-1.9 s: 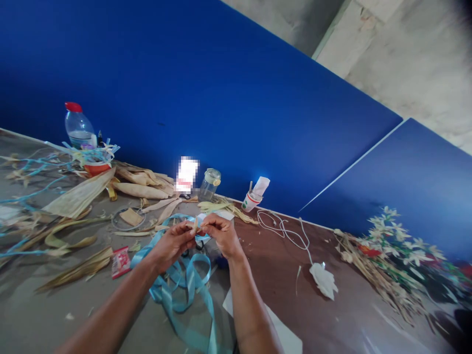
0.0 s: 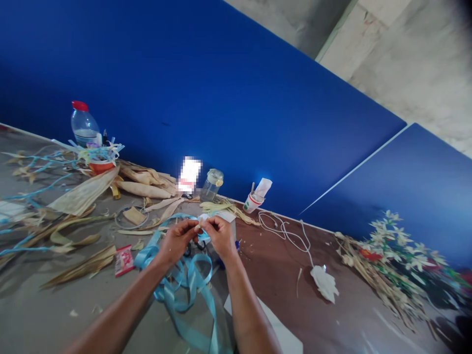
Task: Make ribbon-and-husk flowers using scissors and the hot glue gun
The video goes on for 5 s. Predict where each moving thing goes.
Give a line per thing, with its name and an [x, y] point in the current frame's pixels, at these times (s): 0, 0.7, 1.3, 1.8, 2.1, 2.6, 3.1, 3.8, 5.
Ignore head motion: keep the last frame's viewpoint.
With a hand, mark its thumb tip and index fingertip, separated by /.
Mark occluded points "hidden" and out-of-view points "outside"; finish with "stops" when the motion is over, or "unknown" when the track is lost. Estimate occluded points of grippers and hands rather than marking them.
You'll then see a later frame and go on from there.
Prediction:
left hand: [203, 227]/[203, 226] [203, 228]/[200, 229] [203, 230]/[198, 233] [200, 234]/[198, 235] [197, 231]/[196, 232] [199, 230]/[195, 232] [200, 232]/[198, 235] [197, 231]/[195, 232] [198, 229]/[195, 230]
right hand: [203, 222]/[204, 229] [202, 222]/[203, 228] [204, 221]/[206, 229] [207, 223]/[213, 227] [223, 214]/[225, 220] [202, 221]/[203, 229] unknown

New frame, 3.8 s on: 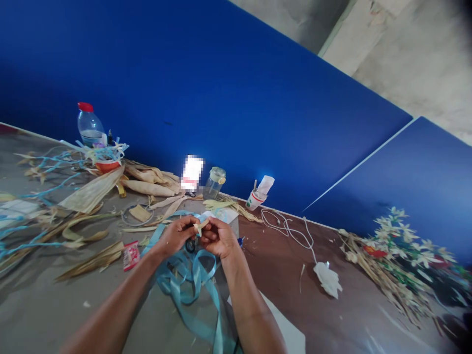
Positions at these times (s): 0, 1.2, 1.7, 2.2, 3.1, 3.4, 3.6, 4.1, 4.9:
small corn husk flower: [199, 228] [197, 223] [197, 222] [190, 220] [190, 226] [189, 226] [190, 225] [191, 227] [180, 218]
left hand: [200, 227]/[198, 229] [201, 226]/[199, 226] [201, 225]/[200, 227] [200, 223]/[200, 220] [204, 228]/[200, 231] [203, 227]/[199, 231] [202, 225]/[201, 228] [204, 229]/[200, 233] [195, 216]/[190, 220]
right hand: [208, 216]/[211, 223] [210, 219]/[208, 219] [207, 218]/[206, 220] [208, 220]/[207, 226] [202, 227]/[202, 232] [203, 225]/[205, 230] [206, 221]/[207, 228] [205, 222]/[203, 231] [203, 226]/[203, 232]

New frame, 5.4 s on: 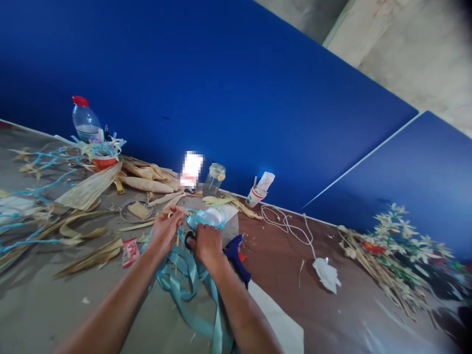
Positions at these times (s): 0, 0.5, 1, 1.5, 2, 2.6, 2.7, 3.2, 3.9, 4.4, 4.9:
small corn husk flower: [172, 213] [173, 214] [171, 214] [164, 214] [166, 215] [168, 216] [168, 216] [168, 217] [176, 217] [188, 223] [188, 224]
black-handled scissors: [191, 237] [203, 221] [188, 231] [200, 222] [185, 229] [187, 226] [187, 226] [188, 226] [192, 238] hidden hidden
left hand: [187, 209]/[181, 211] [187, 209]/[182, 212] [188, 209]/[182, 213] [181, 206]/[174, 211] [180, 208]/[176, 212] [186, 209]/[181, 215] [187, 209]/[182, 215] [186, 209]/[181, 216] [191, 211]/[190, 214] [198, 219]/[199, 223] [200, 221]/[200, 225]
right hand: [191, 239]/[199, 230] [204, 223]/[206, 222] [186, 238]/[190, 227] [190, 228]/[191, 222] [180, 238]/[183, 226] [182, 235]/[182, 226] unknown

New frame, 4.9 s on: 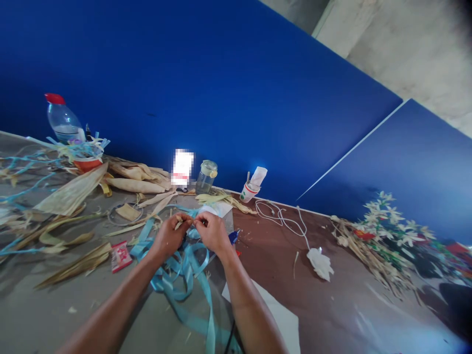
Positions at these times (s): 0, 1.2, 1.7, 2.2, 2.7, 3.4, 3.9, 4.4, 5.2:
small corn husk flower: [179, 224] [178, 222] [178, 223] [183, 222] [194, 224] stops
blue hot glue gun: [232, 240] [232, 240] [232, 240] [232, 240] [232, 240] [232, 240] [232, 240] [232, 240] [229, 250]
left hand: [192, 220]/[192, 224] [192, 218]/[191, 224] [188, 219]/[188, 224] [196, 223]/[194, 221] [197, 223]/[197, 214] [198, 224]/[198, 223] [197, 226]/[197, 226] [198, 227]/[197, 226] [197, 223]/[197, 226]
right hand: [197, 222]/[195, 226] [195, 215]/[194, 225] [198, 215]/[200, 220] [203, 211]/[205, 216] [205, 209]/[206, 213] [200, 212]/[200, 217] [200, 215]/[203, 220] [203, 214]/[206, 219] [231, 246]/[233, 241]

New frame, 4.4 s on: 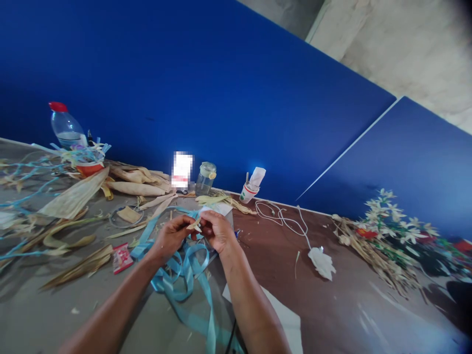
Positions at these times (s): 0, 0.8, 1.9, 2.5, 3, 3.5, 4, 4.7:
blue hot glue gun: [235, 238] [228, 250] [233, 231] [226, 235] [224, 236] [225, 239] stops
right hand: [201, 215]/[205, 219] [231, 247]/[233, 241] [238, 240]/[222, 238] [225, 247]/[217, 250] [223, 247]/[216, 251] [220, 250]/[218, 255] [219, 250]/[217, 254] [219, 254]/[219, 253]

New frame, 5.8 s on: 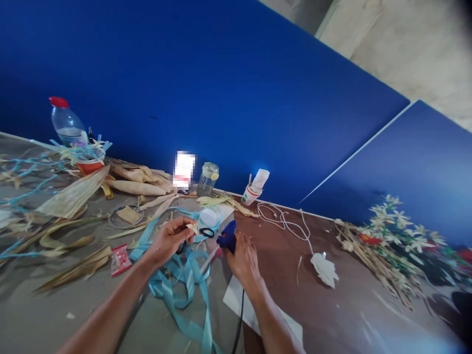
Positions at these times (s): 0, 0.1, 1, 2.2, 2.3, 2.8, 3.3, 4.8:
right hand: [229, 248]/[231, 237] [230, 248]/[234, 236] [201, 225]/[201, 232] [205, 227]/[204, 237] [204, 227]/[203, 238] [199, 227]/[201, 234] [199, 228]/[202, 234] [202, 222]/[203, 227]

